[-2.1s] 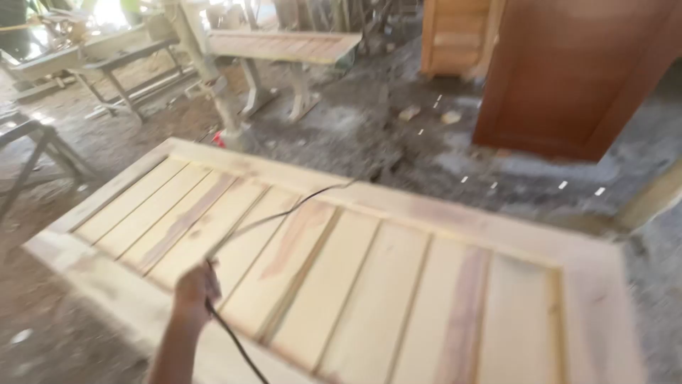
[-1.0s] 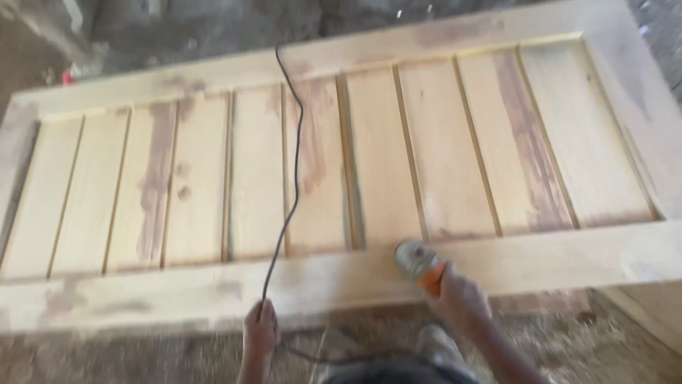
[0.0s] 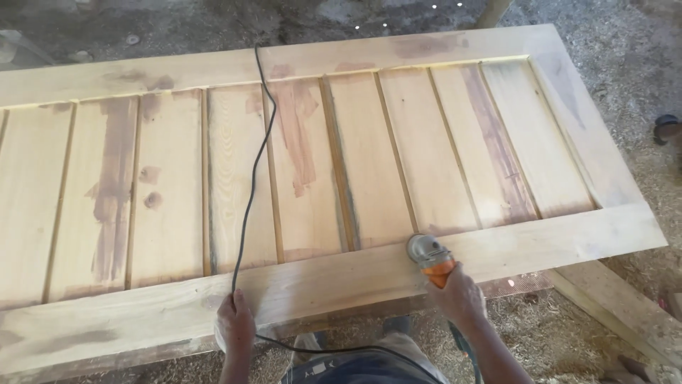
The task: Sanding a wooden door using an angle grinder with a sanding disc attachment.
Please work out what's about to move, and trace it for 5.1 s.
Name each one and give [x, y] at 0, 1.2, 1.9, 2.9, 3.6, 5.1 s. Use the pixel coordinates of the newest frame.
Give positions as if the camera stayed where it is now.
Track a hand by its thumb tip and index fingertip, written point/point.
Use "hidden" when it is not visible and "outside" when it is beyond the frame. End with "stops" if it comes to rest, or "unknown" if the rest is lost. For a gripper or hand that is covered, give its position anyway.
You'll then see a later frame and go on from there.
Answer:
orange and grey angle grinder: [438, 268] [412, 313] [377, 304] [495, 312] [626, 286] [602, 283]
black power cord: [241, 251] [248, 254] [247, 249] [305, 246] [327, 248] [319, 236]
left hand: [237, 289]/[244, 298] [247, 286]/[253, 296] [245, 287]/[252, 294] [327, 294]/[329, 305] [355, 292]/[358, 304] [349, 287]/[352, 297]
right hand: [427, 282]/[450, 272] [405, 333]/[430, 310] [369, 322]/[396, 304] [485, 329]/[513, 315] [611, 300]/[645, 296] [596, 298]/[622, 294]

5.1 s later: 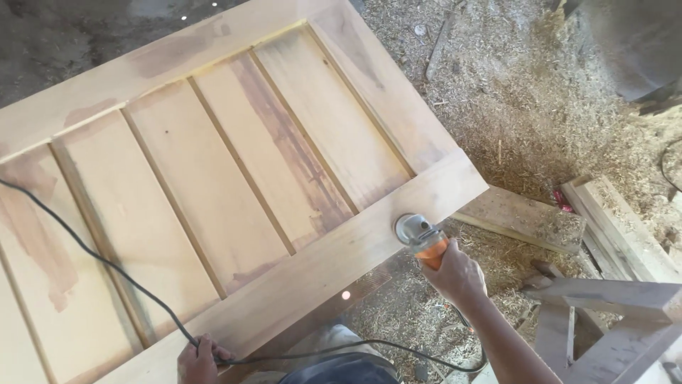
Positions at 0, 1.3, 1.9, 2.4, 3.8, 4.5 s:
orange and grey angle grinder: [429, 246] [464, 189] [450, 181] [366, 232] [226, 328] [391, 218]
black power cord: [149, 295] [146, 298] [141, 301] [100, 313] [51, 347] [127, 303]
left hand: [205, 334]/[215, 342] [198, 327]/[207, 335] [184, 333]/[203, 342] [95, 358]/[137, 363] outside [173, 343]/[186, 352]
right hand: [425, 264]/[447, 251] [454, 203]/[477, 197] [437, 197]/[461, 189] [357, 252]/[379, 233] [227, 349]/[243, 321] [384, 239]/[407, 218]

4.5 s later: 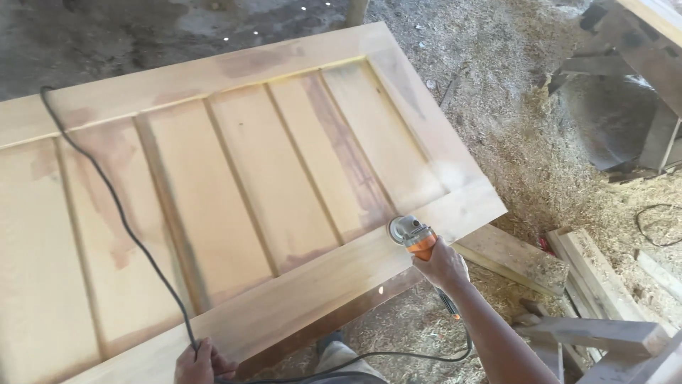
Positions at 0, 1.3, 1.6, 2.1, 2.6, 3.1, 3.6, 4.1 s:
orange and grey angle grinder: [421, 244] [436, 249] [371, 276] [227, 348] [295, 332] [383, 288] [478, 229] [503, 220]
black power cord: [173, 293] [190, 301] [175, 299] [92, 317] [124, 319] [184, 300] [170, 307] [206, 284]
left hand: [206, 339]/[216, 350] [213, 337]/[221, 352] [189, 341]/[196, 361] [111, 367]/outside [138, 364]/[151, 377] [206, 335]/[213, 350] [198, 336]/[194, 351] [232, 322]/[220, 313]
right hand: [414, 262]/[435, 246] [424, 262]/[445, 255] [362, 296]/[384, 277] [232, 371]/[247, 335] [296, 347]/[310, 325] [379, 307]/[396, 287] [468, 243]/[489, 235] [487, 231]/[511, 233]

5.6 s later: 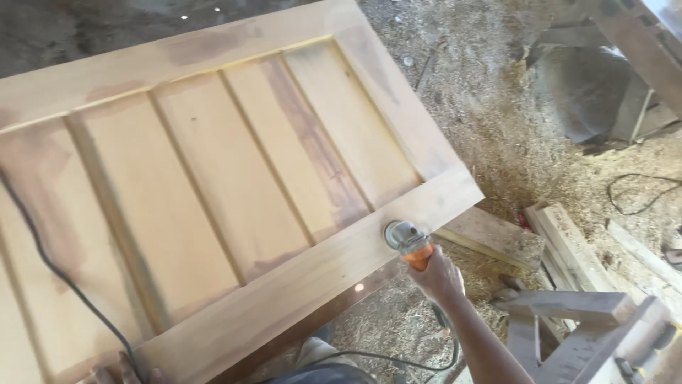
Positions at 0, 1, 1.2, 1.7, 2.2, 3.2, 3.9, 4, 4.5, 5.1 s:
orange and grey angle grinder: [417, 253] [398, 245] [352, 268] [166, 343] outside [208, 327] outside outside outside outside
black power cord: [96, 313] [161, 285] [118, 305] outside outside outside outside outside outside outside
left hand: [165, 353]/[138, 338] [192, 350]/[165, 324] outside/[113, 358] outside outside outside outside outside outside outside
right hand: [411, 267]/[429, 255] [384, 259]/[406, 248] [338, 285]/[360, 264] [150, 376]/[187, 347] outside [188, 353]/[223, 332] outside/[39, 381] outside outside outside

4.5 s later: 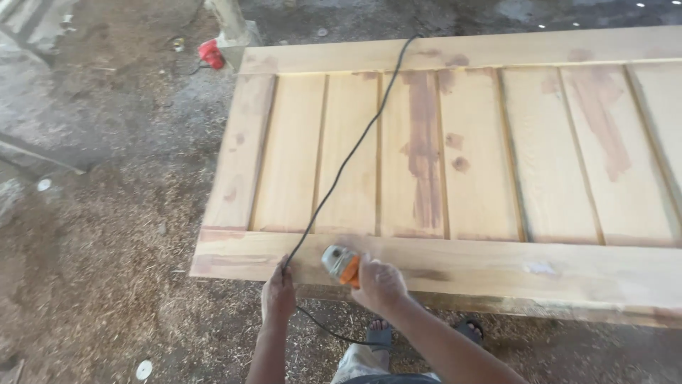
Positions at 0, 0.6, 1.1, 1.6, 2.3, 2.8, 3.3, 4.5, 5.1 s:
orange and grey angle grinder: [350, 270] [507, 303] [679, 343] [518, 301] [385, 284] [459, 313] [528, 334] [626, 345] [411, 296]
black power cord: [309, 226] [340, 210] [337, 217] [319, 221] [314, 219] [317, 221] [315, 224] [342, 224] [343, 223]
left hand: [287, 266]/[286, 254] [323, 259]/[317, 243] [328, 260]/[319, 241] [304, 255]/[295, 242] [299, 258]/[288, 239] [301, 256]/[292, 242] [307, 258]/[296, 245] [327, 263]/[320, 244] [326, 261]/[320, 241]
right hand: [360, 286]/[374, 263] [498, 319]/[525, 305] [642, 346]/[681, 362] [503, 314]/[537, 307] [389, 302]/[403, 278] [459, 330]/[478, 313] [522, 353]/[548, 338] [597, 351]/[636, 362] [406, 312]/[429, 296]

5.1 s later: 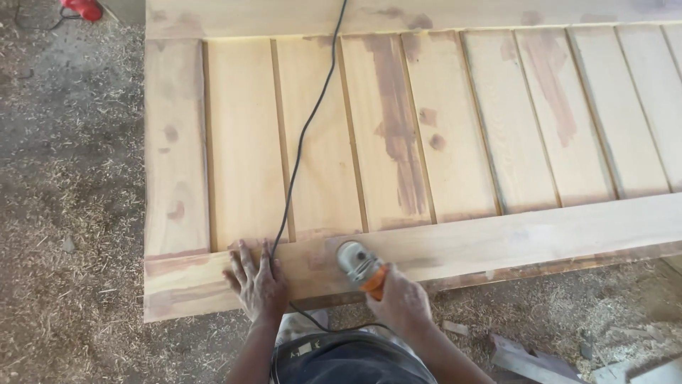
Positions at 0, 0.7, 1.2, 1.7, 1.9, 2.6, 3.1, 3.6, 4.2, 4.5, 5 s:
orange and grey angle grinder: [372, 277] [432, 299] [522, 268] [580, 259] [570, 266] [541, 245] [428, 249] [356, 259] [454, 255] [514, 247] [540, 253]
black power cord: [286, 213] [282, 217] [280, 217] [298, 210] [296, 210] [300, 207] [288, 203] [266, 204] [270, 202] [270, 208] [275, 209]
left hand: [276, 261]/[263, 240] [271, 263]/[261, 245] [279, 260]/[266, 244] [302, 255]/[289, 235] [300, 257]/[288, 238] [302, 255]/[290, 235] [287, 253]/[276, 236] [249, 251]/[246, 236] [255, 250]/[250, 236] [256, 251]/[249, 238] [267, 249]/[262, 236]
right hand: [370, 295]/[389, 272] [427, 321]/[450, 294] [510, 285]/[535, 274] [560, 269]/[586, 270] [552, 275]/[578, 275] [526, 260]/[548, 255] [427, 266]/[442, 248] [361, 276]/[373, 255] [450, 273]/[471, 257] [501, 264]/[524, 255] [521, 263]/[548, 263]

